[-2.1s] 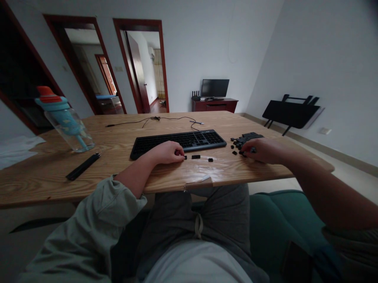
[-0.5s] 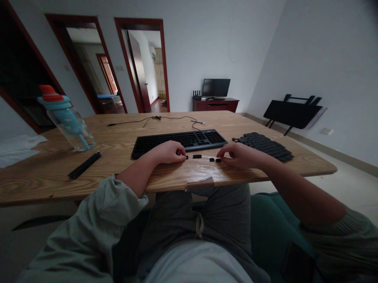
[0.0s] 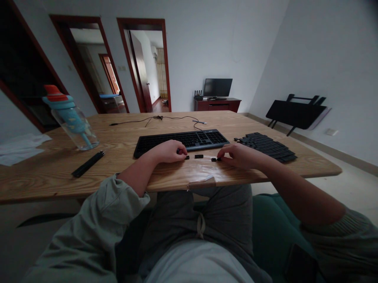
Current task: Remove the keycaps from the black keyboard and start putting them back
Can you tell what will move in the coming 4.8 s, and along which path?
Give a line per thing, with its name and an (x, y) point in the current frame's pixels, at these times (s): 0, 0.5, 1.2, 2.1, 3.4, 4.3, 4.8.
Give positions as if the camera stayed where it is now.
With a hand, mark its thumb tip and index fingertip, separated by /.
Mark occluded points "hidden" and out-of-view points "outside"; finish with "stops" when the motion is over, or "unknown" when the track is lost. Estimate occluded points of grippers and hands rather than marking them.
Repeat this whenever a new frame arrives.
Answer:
small black keycap: (219, 160) (218, 158) (208, 151) (191, 157) stops
left hand: (184, 157)/(186, 157) (186, 158)/(186, 158) (185, 158)/(186, 158) (184, 157)/(185, 158) (186, 158)/(187, 158) (187, 148)/(187, 149) (187, 149)/(186, 151)
right hand: (223, 159)/(218, 161) (221, 157)/(218, 158) (210, 152)/(208, 154) (194, 158)/(190, 158) (204, 156)/(200, 157) (213, 156)/(211, 155) (213, 158)/(212, 158)

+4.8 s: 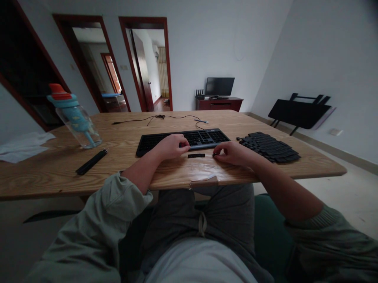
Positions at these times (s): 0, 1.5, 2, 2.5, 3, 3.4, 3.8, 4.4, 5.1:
small black keycap: hidden hidden (252, 153) (217, 148) (200, 139) (197, 139) (197, 139) (213, 154) (214, 157)
left hand: (189, 148)/(188, 149) (189, 148)/(188, 150) (189, 147)/(188, 150) (192, 148)/(194, 145) (198, 146)/(199, 139) (196, 143)/(195, 142) (196, 144)/(195, 144) (192, 143)/(192, 143) (191, 141)/(191, 143)

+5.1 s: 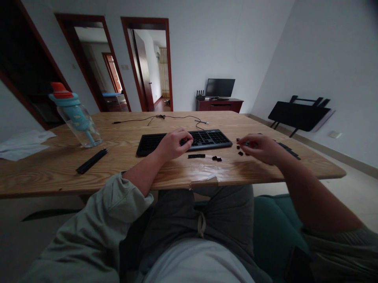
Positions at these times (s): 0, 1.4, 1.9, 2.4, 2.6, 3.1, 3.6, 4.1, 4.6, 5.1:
small black keycap: (239, 142) (202, 145) (198, 146) (188, 141) (177, 147) (176, 158) stops
small black keycap: hidden hidden hidden hidden hidden (242, 154) (239, 154) (238, 154) (234, 153) (229, 152)
left hand: (191, 142)/(191, 143) (199, 148)/(202, 145) (195, 147)/(196, 144) (186, 143)/(186, 141) (178, 148)/(177, 147) (175, 160)/(174, 160) stops
right hand: (241, 148)/(237, 148) (202, 143)/(204, 149) (198, 147)/(199, 149) (232, 148)/(230, 146) (248, 152)/(243, 152) (244, 155)/(241, 155) (242, 155)/(238, 153) (241, 156)/(237, 156) (236, 156)/(231, 153) (233, 153)/(229, 153)

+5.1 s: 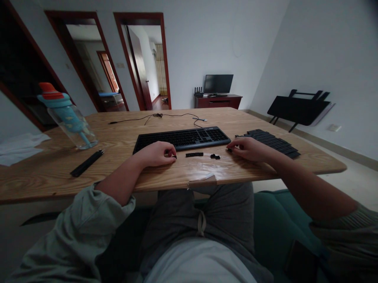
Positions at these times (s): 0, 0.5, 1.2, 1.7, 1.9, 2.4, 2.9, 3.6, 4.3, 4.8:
small black keycap: (228, 149) (220, 146) (205, 154) (205, 155) (205, 154) stops
left hand: (174, 159)/(174, 158) (181, 153)/(181, 151) (187, 155)/(187, 155) (187, 155)/(187, 156) (186, 155)/(186, 156) (185, 155)/(185, 155) (186, 155)/(186, 154) (187, 154)/(187, 154) (182, 158)/(186, 155) (183, 156)/(184, 156)
right hand: (232, 150)/(228, 150) (222, 148)/(219, 147) (207, 155)/(206, 155) (208, 155)/(207, 156) (208, 154)/(207, 155) (207, 154)/(205, 155) (205, 153)/(203, 154) (205, 152)/(203, 153) (212, 147)/(210, 147) (212, 148)/(210, 148)

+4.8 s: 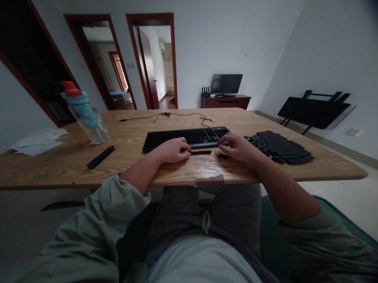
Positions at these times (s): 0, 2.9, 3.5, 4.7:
small black keycap: hidden (250, 138) hidden (197, 140)
left hand: (190, 154)/(191, 154) (182, 149)/(180, 151) (182, 149)/(180, 151) (195, 144)/(199, 138)
right hand: (220, 147)/(218, 147) (253, 140)/(251, 141) unknown

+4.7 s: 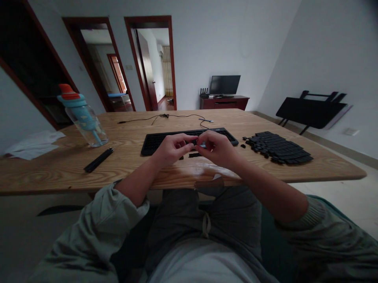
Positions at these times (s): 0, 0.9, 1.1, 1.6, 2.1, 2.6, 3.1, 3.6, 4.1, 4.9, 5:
small black keycap: (196, 142) (187, 156) stops
left hand: (194, 146)/(198, 139) (184, 157)/(184, 157) (182, 158)/(183, 158) (185, 156)/(184, 156) (186, 156)/(185, 156) (180, 155)/(177, 155) (179, 159)/(179, 158) (180, 156)/(182, 156) (179, 155)/(182, 155) (180, 146)/(182, 143) (180, 145)/(181, 143)
right hand: (196, 148)/(199, 147) (220, 131)/(219, 131) (220, 132)/(219, 132) (219, 133)/(217, 134) (219, 133)/(216, 134) (219, 133)/(217, 134) (219, 133)/(217, 134) (219, 134)/(217, 134) (219, 134)/(217, 135) (219, 156)/(220, 154) (220, 161)/(221, 158)

